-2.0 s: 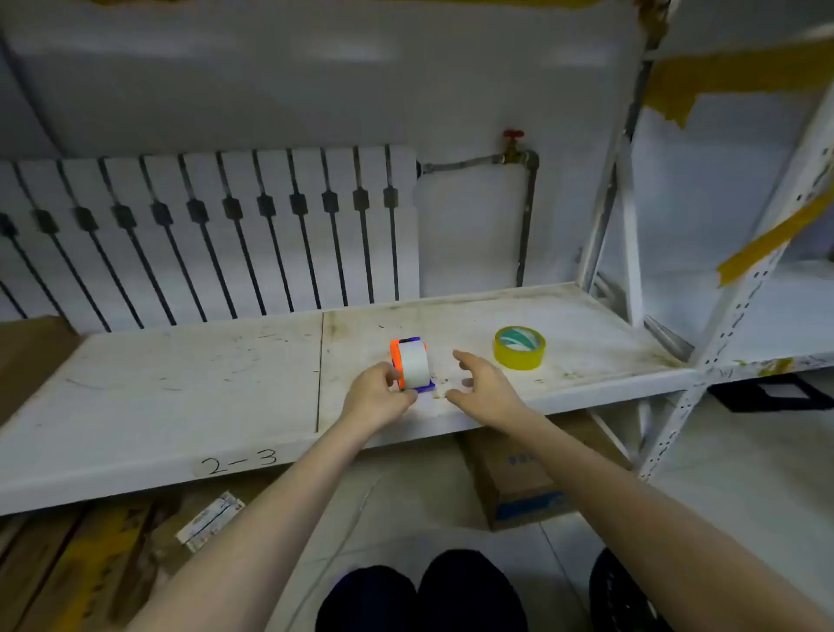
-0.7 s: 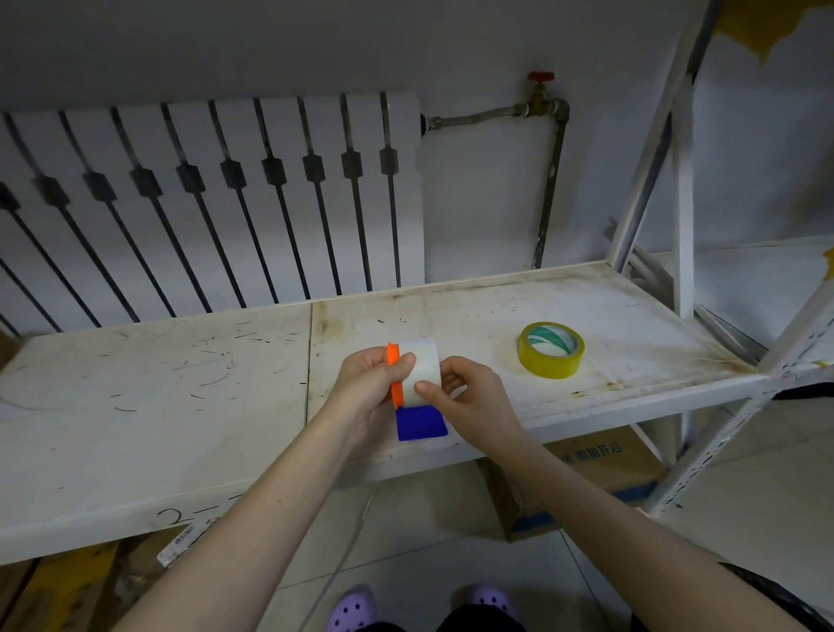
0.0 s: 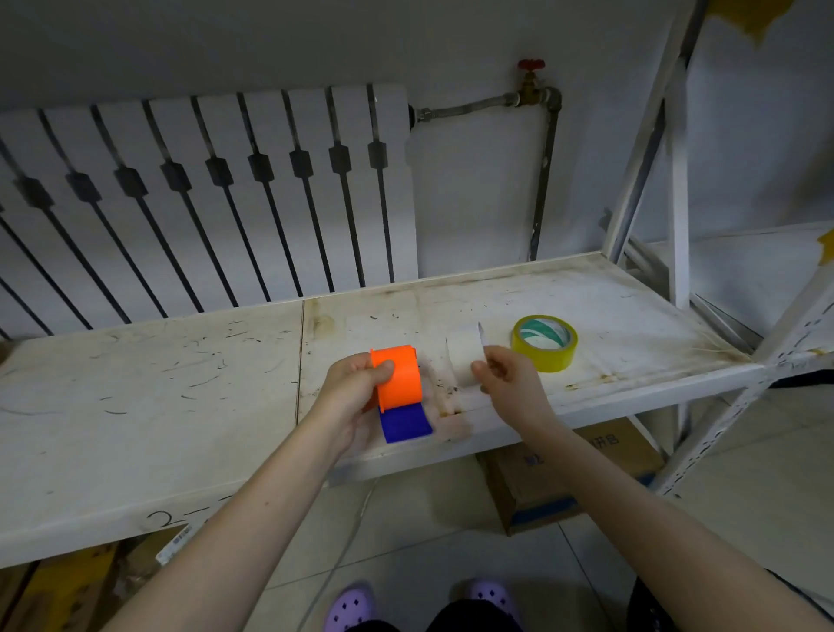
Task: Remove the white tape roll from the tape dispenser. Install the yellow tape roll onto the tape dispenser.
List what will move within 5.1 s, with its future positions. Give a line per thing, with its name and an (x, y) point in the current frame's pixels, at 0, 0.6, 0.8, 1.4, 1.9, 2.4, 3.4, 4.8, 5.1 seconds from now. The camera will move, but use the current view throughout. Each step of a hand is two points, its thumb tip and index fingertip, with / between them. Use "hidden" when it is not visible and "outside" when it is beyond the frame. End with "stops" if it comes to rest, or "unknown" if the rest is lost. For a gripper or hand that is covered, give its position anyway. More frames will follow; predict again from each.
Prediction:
orange and blue tape dispenser: (400, 391) (429, 379) (427, 380) (426, 380) (400, 349) (403, 329) (370, 382) (418, 388) (415, 390)
white tape roll: (465, 357) (627, 325) (627, 334) stops
yellow tape roll: (543, 343) (543, 343) (543, 343) (543, 338) (488, 320) (456, 332) (396, 375) (407, 376) (407, 378)
left hand: (394, 363)/(397, 362) (423, 368)/(427, 361) (419, 365)/(420, 364) (426, 368)/(420, 365) (400, 340)/(403, 331) (411, 350)/(419, 334) (374, 345)/(398, 341) (412, 389)/(412, 371) (408, 397)/(410, 375)
right hand: (475, 364)/(476, 377) (636, 343)/(631, 337) (635, 360)/(634, 337) (539, 358)/(534, 352) (500, 313)/(491, 324) (461, 328)/(449, 330) (393, 380)/(407, 329) (394, 416)/(409, 405) (432, 384)/(436, 372)

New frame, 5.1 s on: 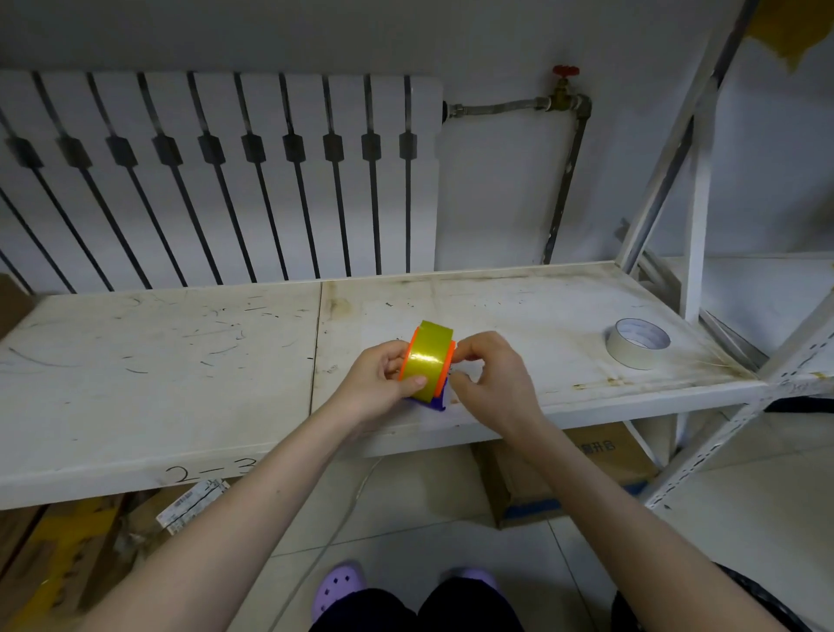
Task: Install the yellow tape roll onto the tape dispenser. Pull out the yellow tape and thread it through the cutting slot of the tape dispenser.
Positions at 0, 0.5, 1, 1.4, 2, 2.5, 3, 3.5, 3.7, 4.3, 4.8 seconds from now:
orange and blue tape dispenser: (433, 373) (418, 371) (413, 371) (405, 380) (401, 394) (403, 396) (404, 406) (400, 410) (415, 406) (418, 403) (429, 401)
yellow tape roll: (426, 361) (427, 379) (422, 380) (411, 384) (391, 384) (392, 379) (391, 388) (388, 389) (388, 395) (388, 397) (405, 391)
left hand: (426, 379)/(429, 358) (422, 405)/(428, 382) (421, 406)/(426, 392) (413, 399)/(406, 402) (404, 411)/(376, 350) (399, 412)/(377, 360) (416, 385)/(390, 358) (407, 389)/(390, 374) (409, 399)/(395, 367) (395, 401)/(383, 364) (437, 381)/(418, 354)
right hand: (450, 369)/(454, 358) (437, 356)/(438, 349) (444, 354)/(444, 361) (433, 367)/(434, 377) (412, 344)/(408, 351) (419, 341)/(426, 365) (422, 352)/(432, 369) (385, 319)/(391, 329) (414, 304)/(417, 314) (470, 359)/(479, 375) (460, 343)/(471, 337)

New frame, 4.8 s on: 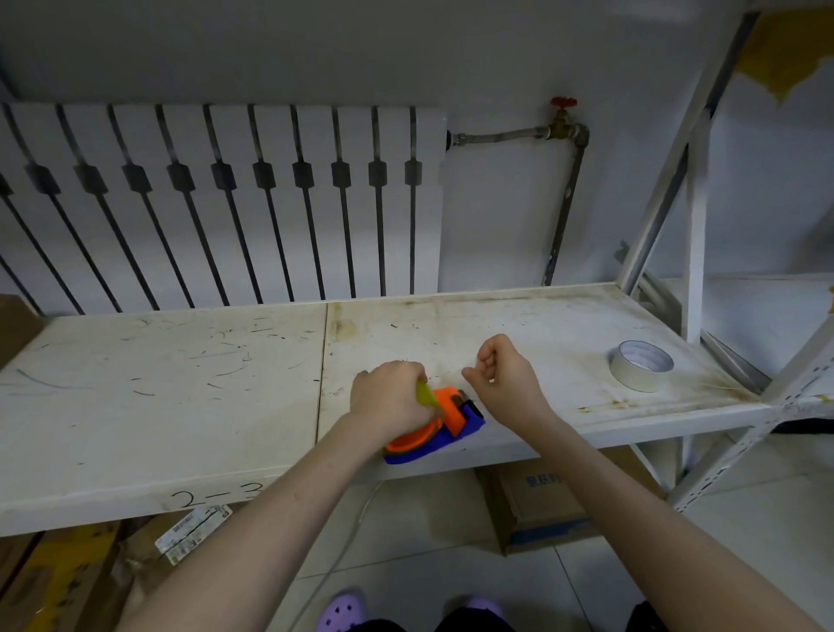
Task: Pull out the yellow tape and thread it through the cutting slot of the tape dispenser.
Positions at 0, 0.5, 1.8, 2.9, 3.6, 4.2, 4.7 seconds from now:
orange and blue tape dispenser: (437, 425) (440, 427) (407, 443) (402, 432) (393, 435) (392, 434) (400, 433)
yellow tape roll: (413, 414) (419, 415) (378, 436) (342, 404) (357, 420) stops
left hand: (445, 405)/(425, 377) (443, 409)/(427, 379) (408, 443)/(396, 400) (416, 389)/(420, 397) (435, 416)/(414, 405) (427, 422)/(415, 404) (431, 427)/(409, 394)
right hand: (467, 367)/(478, 361) (484, 383)/(504, 359) (483, 365)/(496, 350) (458, 394)/(477, 387) (452, 404)/(457, 408) (447, 400)/(455, 406) (455, 365)/(458, 366)

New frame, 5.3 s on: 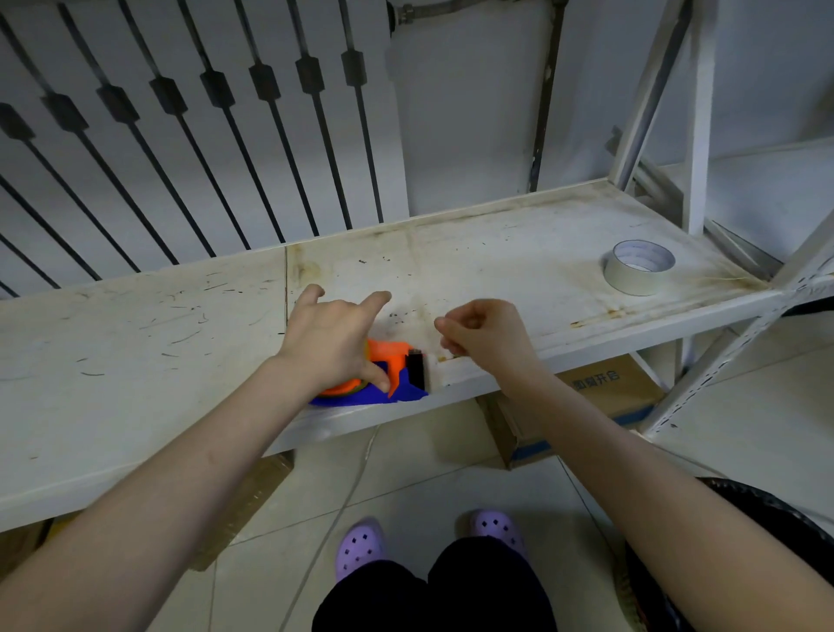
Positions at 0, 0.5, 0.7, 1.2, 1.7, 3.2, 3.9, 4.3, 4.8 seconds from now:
orange and blue tape dispenser: (378, 378) (384, 379) (387, 378) (380, 368) (369, 359) (369, 358) (369, 361) stops
yellow tape roll: (338, 373) (326, 366) (326, 361) (326, 349) (340, 360) (303, 355) (308, 362) (322, 377) (321, 379)
left hand: (399, 390)/(384, 295) (407, 369)/(401, 351) (405, 375)/(408, 336) (410, 379)/(398, 322) (341, 380)/(331, 318) (365, 318)/(375, 315) (367, 332)/(381, 339) (378, 350)/(370, 346) (354, 360)/(367, 316)
right hand: (438, 320)/(444, 325) (427, 354)/(445, 358) (428, 352)/(444, 358) (436, 314)/(448, 319) (426, 268)/(430, 268) (424, 305)/(444, 301) (422, 319)/(440, 317) (409, 310)/(426, 301) (408, 311)/(422, 303)

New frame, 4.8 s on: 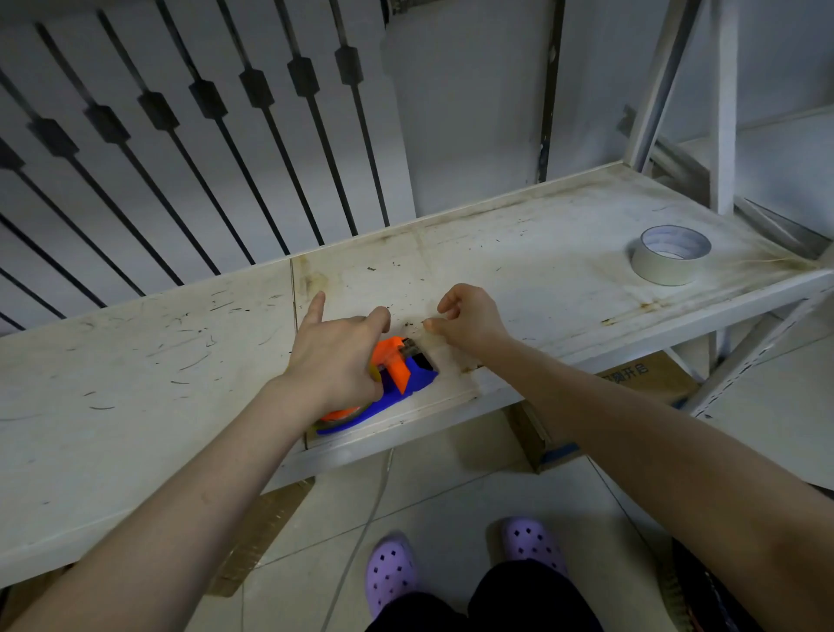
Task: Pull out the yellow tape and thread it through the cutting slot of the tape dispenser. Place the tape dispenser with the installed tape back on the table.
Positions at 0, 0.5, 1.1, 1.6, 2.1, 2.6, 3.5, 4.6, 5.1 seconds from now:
orange and blue tape dispenser: (384, 383) (389, 386) (400, 387) (408, 391) (404, 394) (392, 394) (392, 391) (405, 389) (414, 349)
yellow tape roll: (339, 403) (338, 402) (319, 369) (327, 362) (330, 371) (355, 392) (358, 392) (338, 371) (330, 375)
left hand: (373, 379)/(383, 330) (390, 370)/(405, 350) (392, 382)/(409, 378) (440, 404)/(426, 334) (439, 395)/(410, 364) (423, 348)/(445, 357) (415, 342)/(436, 328) (444, 399)/(415, 355) (449, 348)/(409, 317)
right hand: (425, 320)/(440, 311) (429, 319)/(445, 315) (453, 331)/(468, 325) (469, 358)/(485, 351) (474, 351)/(494, 342) (481, 359)/(494, 352) (483, 361)/(497, 356) (479, 353)/(490, 349) (467, 284)/(475, 280)

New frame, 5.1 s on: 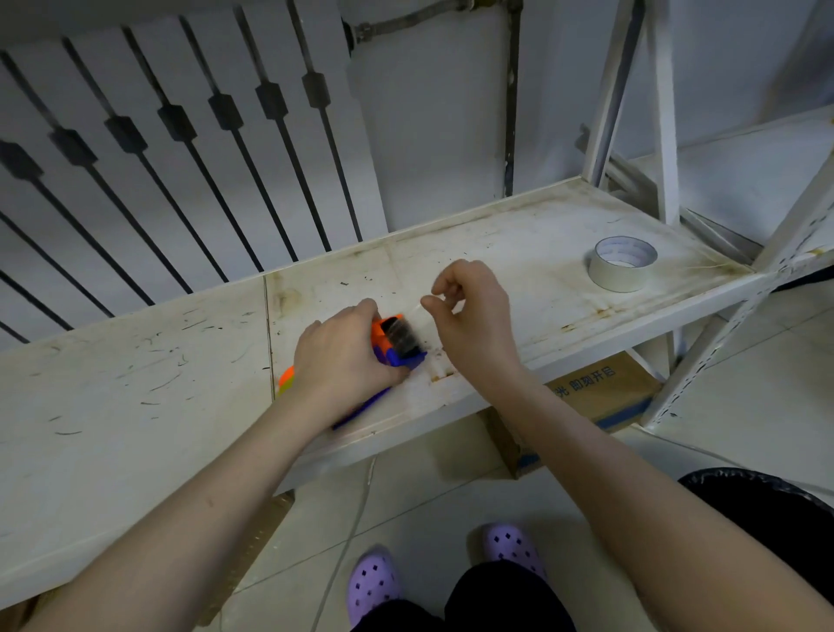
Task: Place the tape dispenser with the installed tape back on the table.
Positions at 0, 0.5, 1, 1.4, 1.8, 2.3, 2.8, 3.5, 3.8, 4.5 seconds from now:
orange and blue tape dispenser: (382, 361) (385, 332) (384, 340) (388, 350) (390, 347) (391, 350) (393, 349) (390, 349) (388, 349) (383, 348)
yellow tape roll: (300, 390) (334, 395) (370, 401) (379, 400) (383, 399) (384, 400) (385, 399) (384, 400) (383, 397) (378, 396)
left hand: (416, 359)/(376, 330) (417, 339)/(367, 321) (413, 331)/(367, 320) (416, 331)/(367, 316) (422, 333)/(372, 312) (422, 333)/(371, 308) (424, 334)/(376, 306) (422, 338)/(376, 307) (423, 337)/(376, 307) (408, 336)/(364, 308)
right hand: (430, 297)/(436, 294) (410, 269)/(415, 261) (384, 254)/(385, 223) (379, 244)/(383, 201) (392, 230)/(403, 202) (415, 233)/(425, 212) (425, 255)/(439, 240) (425, 287)/(431, 282) (411, 309)/(414, 305) (410, 312)/(378, 328)

